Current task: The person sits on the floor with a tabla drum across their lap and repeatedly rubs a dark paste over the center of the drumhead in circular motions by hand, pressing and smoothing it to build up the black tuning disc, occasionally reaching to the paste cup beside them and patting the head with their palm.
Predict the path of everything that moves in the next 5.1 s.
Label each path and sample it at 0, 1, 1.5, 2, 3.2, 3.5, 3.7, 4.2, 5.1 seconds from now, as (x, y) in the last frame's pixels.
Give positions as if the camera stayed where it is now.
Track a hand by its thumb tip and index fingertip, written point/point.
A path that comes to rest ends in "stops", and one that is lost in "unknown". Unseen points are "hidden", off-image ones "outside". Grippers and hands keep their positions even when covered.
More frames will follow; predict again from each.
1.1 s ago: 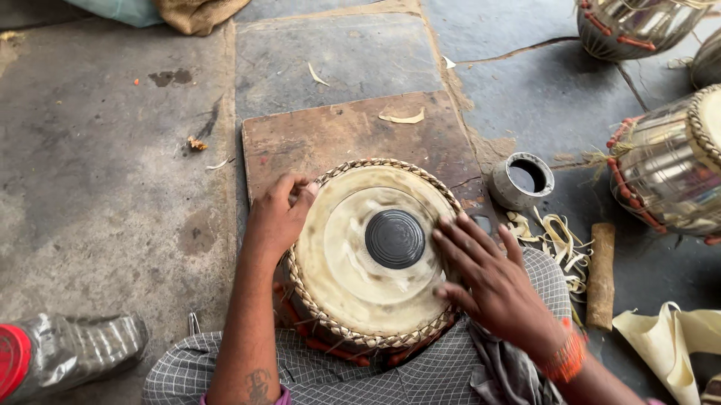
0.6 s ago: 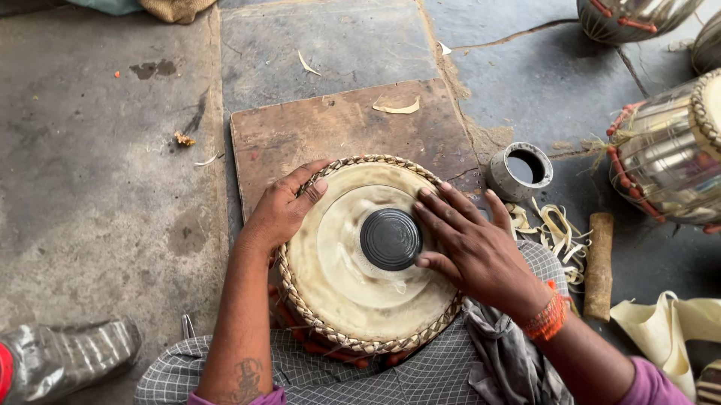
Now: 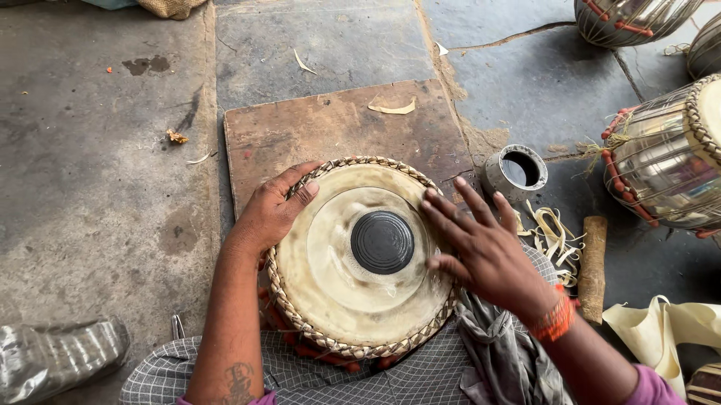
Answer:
tabla drum with cream head and black disc: (363, 259) (367, 263) (370, 252) (368, 258) (372, 261) (369, 261) (373, 259) (378, 262) (366, 261)
right hand: (433, 264)/(427, 204) (429, 403)/(423, 315) outside/(357, 345) (430, 308)/(431, 248) (431, 313)/(430, 255) (441, 289)/(435, 233) (420, 245)/(405, 191) (434, 301)/(427, 234) (403, 255)/(398, 197)

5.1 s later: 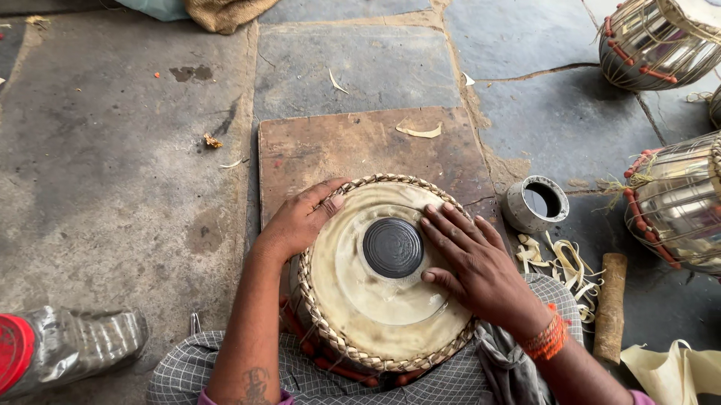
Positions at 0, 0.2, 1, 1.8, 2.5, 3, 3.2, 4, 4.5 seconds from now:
tabla drum with cream head and black disc: (386, 277) (392, 278) (387, 269) (394, 269) (390, 258) (398, 263) (399, 260) (396, 262) (390, 256)
left hand: (343, 201)/(347, 181) (343, 198)/(345, 180) (340, 193)/(338, 174) (341, 192)/(338, 178) (337, 189)/(311, 166) (336, 185)/(331, 183) (329, 188)/(320, 193) (333, 186)/(335, 174) (328, 185)/(327, 172)
right hand: (426, 275)/(425, 217) (432, 346)/(437, 276) (409, 335)/(417, 258) (406, 261)/(393, 201) (426, 277)/(423, 217) (426, 367)/(423, 281) (434, 363)/(429, 286) (443, 387)/(429, 307) (436, 300)/(442, 237)

